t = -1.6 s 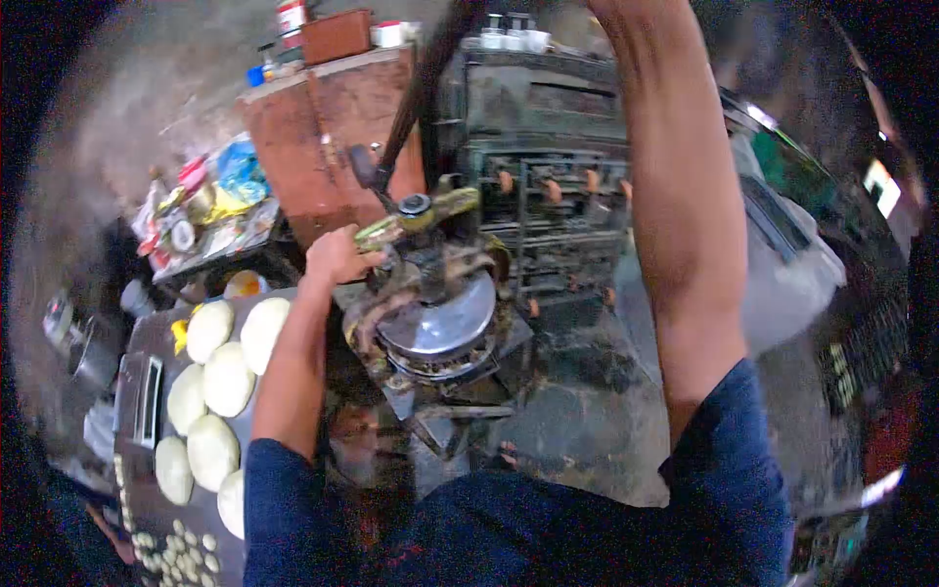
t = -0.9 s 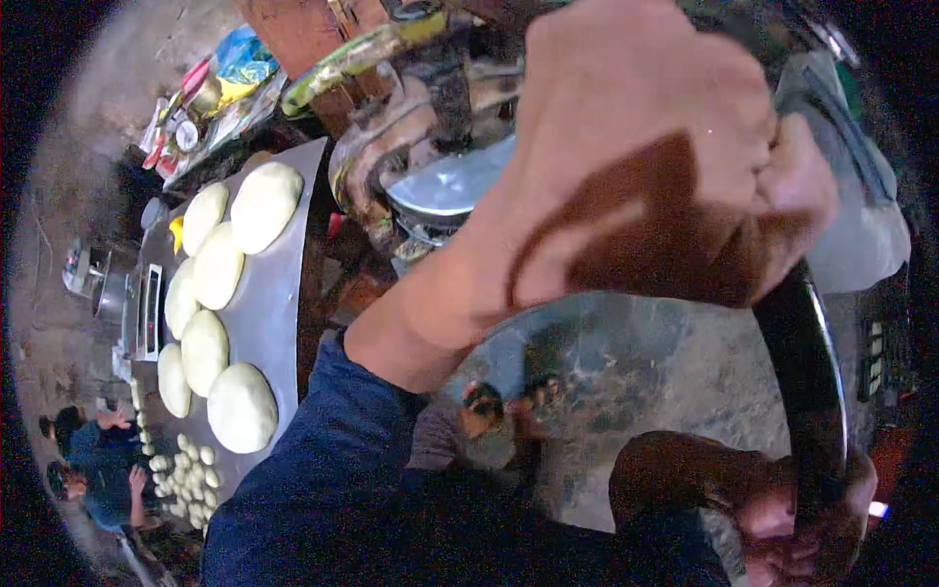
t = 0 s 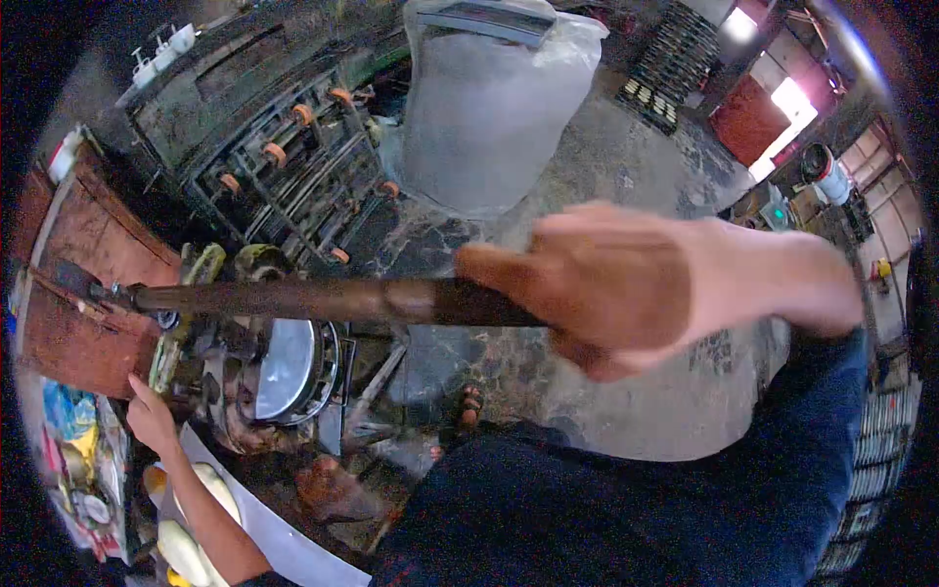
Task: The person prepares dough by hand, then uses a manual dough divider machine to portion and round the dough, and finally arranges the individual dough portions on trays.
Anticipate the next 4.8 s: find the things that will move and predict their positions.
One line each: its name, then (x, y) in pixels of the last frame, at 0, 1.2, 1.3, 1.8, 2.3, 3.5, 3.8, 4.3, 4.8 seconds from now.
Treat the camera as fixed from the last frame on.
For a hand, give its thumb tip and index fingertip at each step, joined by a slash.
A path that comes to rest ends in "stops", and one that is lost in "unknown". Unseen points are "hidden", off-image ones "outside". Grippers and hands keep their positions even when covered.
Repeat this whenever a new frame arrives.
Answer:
long dark metal divider lever: (367, 301) hidden hidden (66, 291) hidden hidden hidden hidden hidden
round metal pan with handle: (317, 373) (317, 373) (317, 373) (317, 373) (317, 373) (399, 491) outside outside outside
segmented dough disc: hidden hidden hidden hidden hidden (389, 471) (443, 576) outside outside
left hand: (141, 382)/(151, 402) (158, 60)/(128, 38) unknown

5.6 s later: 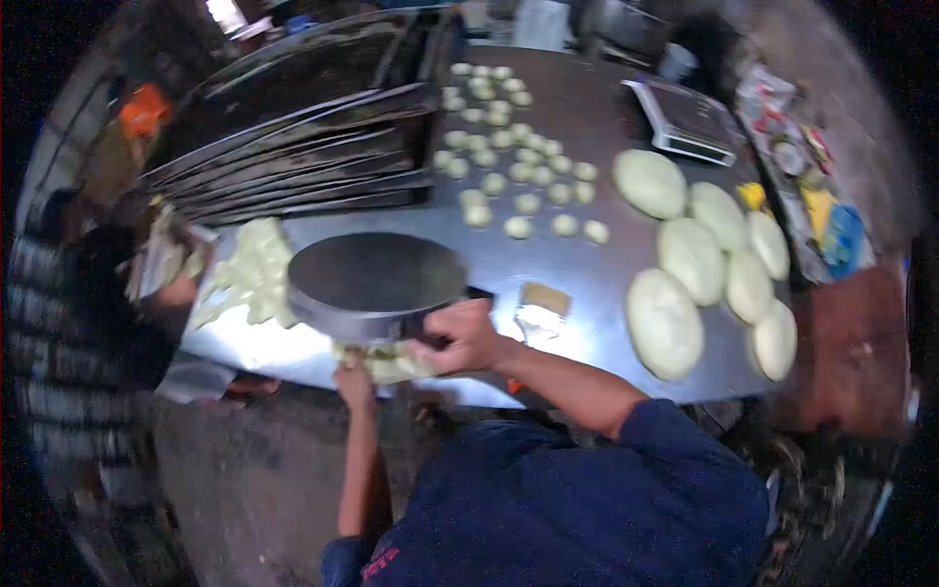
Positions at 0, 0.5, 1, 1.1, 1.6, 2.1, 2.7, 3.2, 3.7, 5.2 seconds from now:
round metal pan with handle: (377, 283) (423, 215) (387, 335) (372, 364) (397, 399) (525, 363) (568, 333) (568, 333) (568, 333) (557, 331)
segmented dough disc: (384, 361) (392, 307) stops
pastry brush with orange-tipped handle: (537, 323) (537, 323) (537, 323) (537, 323) (547, 351) (676, 507) (721, 419) (779, 217) hidden (544, 385)
left hand: (359, 352)/(357, 357) (389, 384)/(393, 378) (356, 413)/(357, 395) (357, 439)/(355, 422) (383, 461)/(383, 450) (458, 400)/(458, 392) (630, 355)/(631, 342) (697, 315)/(692, 279) (689, 311)/(684, 274) (484, 343)/(469, 337)
right hand: (415, 346)/(440, 340) (511, 274)/(537, 279) (549, 335)/(533, 322) (545, 345)/(529, 328) (596, 352)/(595, 337) (676, 513)/(684, 499) (750, 427)/(743, 416) (786, 225)/(789, 215) (750, 192)/(750, 190) (547, 395)/(544, 392)

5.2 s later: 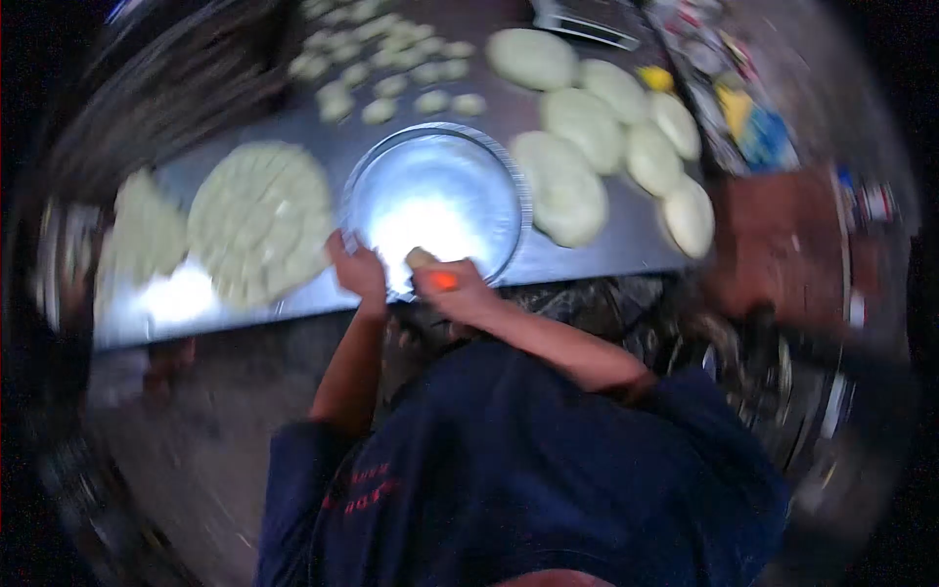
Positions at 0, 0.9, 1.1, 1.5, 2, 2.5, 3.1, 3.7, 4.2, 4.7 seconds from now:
round metal pan with handle: (436, 210) (417, 202) stops
pastry brush with orange-tipped handle: (430, 270) (598, 111) stops
large round dough ball: (688, 216) (688, 216) (694, 215) (707, 215) (742, 313) (663, 250) (629, 238) (659, 304) (621, 357) (595, 277)
left hand: (354, 233)/(339, 231) (333, 284)/(310, 289) (357, 332)/(343, 333) (442, 271)/(431, 261) (680, 264)/(669, 243) (657, 252)/(644, 225) (638, 197)/(625, 175) (692, 367)/(692, 348) (577, 364)/(575, 340) (365, 367)/(375, 338)
right hand: (424, 274)/(421, 273) (692, 238)/(696, 233) (698, 239)/(685, 237) (725, 232)/(719, 219) (779, 325)/(771, 288) (708, 221)/(712, 206) (632, 212)/(653, 189) (666, 300)/(650, 286) (647, 352)/(628, 329) (644, 278)/(619, 236)

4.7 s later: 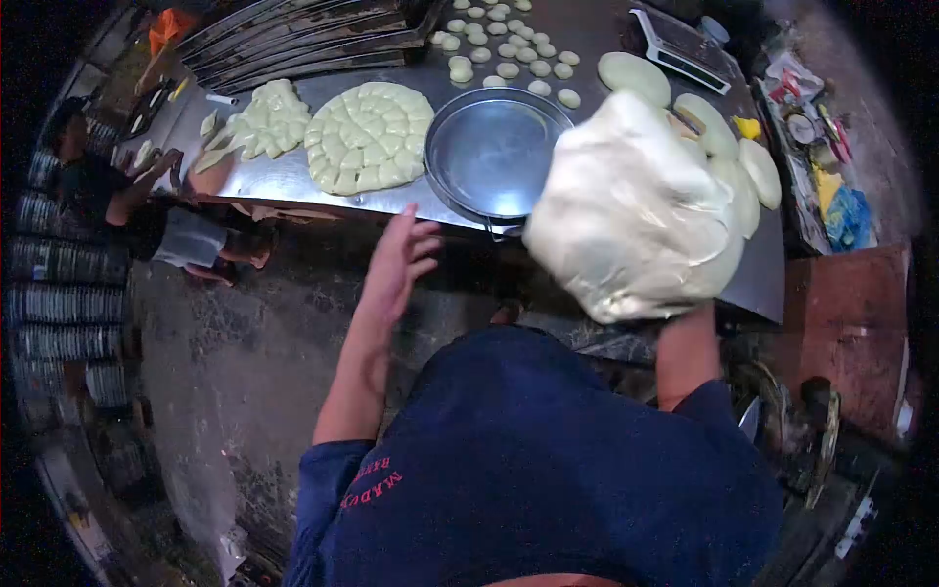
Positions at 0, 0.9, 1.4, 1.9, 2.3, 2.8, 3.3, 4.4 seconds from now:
round metal pan with handle: (496, 154) (496, 154) (496, 154) (496, 154) (500, 170) (494, 206) (552, 350) hidden
large round dough ball: (634, 210) (499, 145) (498, 152) (502, 163) (500, 167) (491, 206) (555, 359) hidden
left hand: (404, 208)/(424, 209) (498, 201)/(489, 176) (488, 142)/(474, 114) (491, 162)/(473, 133) (492, 182)/(477, 155) (383, 219)/(403, 229) (508, 317)/(493, 312) (388, 249)/(393, 256)
right hand: (674, 197)/(655, 164) (508, 163)/(512, 129) (509, 153)/(527, 120) (509, 160)/(520, 130) (585, 188)/(589, 178) (530, 268)/(531, 281) (587, 414)/(582, 421) (624, 438)/(624, 436)

